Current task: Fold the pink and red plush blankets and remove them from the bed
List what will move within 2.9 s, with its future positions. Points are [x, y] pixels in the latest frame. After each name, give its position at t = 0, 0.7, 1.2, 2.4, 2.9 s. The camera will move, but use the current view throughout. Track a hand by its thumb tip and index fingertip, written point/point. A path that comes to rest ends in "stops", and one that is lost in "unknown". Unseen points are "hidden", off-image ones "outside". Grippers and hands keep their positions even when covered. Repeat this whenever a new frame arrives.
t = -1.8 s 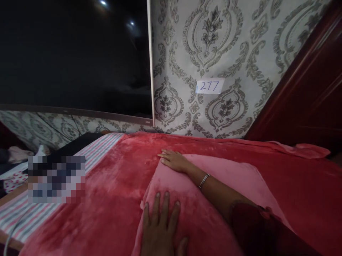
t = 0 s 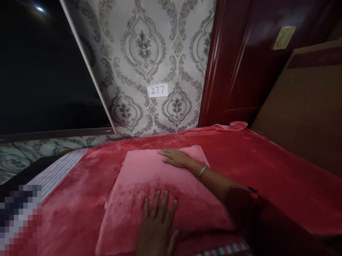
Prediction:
left hand: [169, 223]/[177, 200] [196, 226]/[206, 203] [195, 229]/[206, 205] [143, 199]/[142, 182] [133, 206]/[132, 187]
right hand: [162, 161]/[158, 152] [183, 166]/[178, 156] [187, 154]/[186, 148] [208, 198]/[204, 178] [213, 196]/[204, 179]

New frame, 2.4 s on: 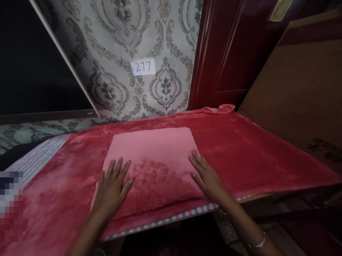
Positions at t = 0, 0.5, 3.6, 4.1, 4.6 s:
left hand: [129, 177]/[128, 163] [120, 183]/[118, 168] [93, 120]/[96, 124] [110, 147]/[110, 147] [114, 151]/[109, 149]

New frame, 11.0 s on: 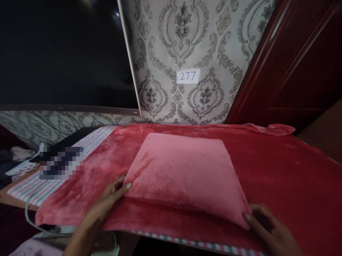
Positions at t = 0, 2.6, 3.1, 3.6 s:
folded pink plush blanket: [185, 171] [182, 162] [189, 166] [186, 166]
left hand: [134, 183]/[137, 177] [139, 157]/[135, 142] [147, 168]/[144, 152] unknown
right hand: [244, 212]/[244, 212] [235, 164]/[231, 148] [243, 167]/[238, 152] [253, 189]/[241, 179]

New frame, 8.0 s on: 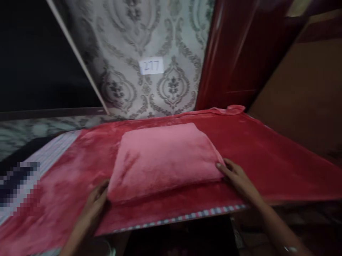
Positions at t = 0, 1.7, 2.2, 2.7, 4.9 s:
folded pink plush blanket: [163, 158] [156, 157] [155, 159] [160, 159] [156, 162]
right hand: [216, 164]/[214, 164] [214, 169]/[216, 169] [214, 172]/[210, 169] [215, 172]/[210, 167] [221, 172]/[216, 175]

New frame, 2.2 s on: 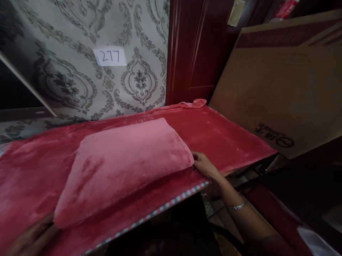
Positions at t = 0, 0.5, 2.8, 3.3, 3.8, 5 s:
folded pink plush blanket: [127, 162] [132, 161] [127, 164] [126, 163] [131, 164] [137, 162]
right hand: [185, 162]/[182, 160] [186, 162]/[182, 158] [190, 161]/[187, 165] [186, 150]/[187, 149] [189, 159]/[189, 155] [184, 162]/[187, 159]

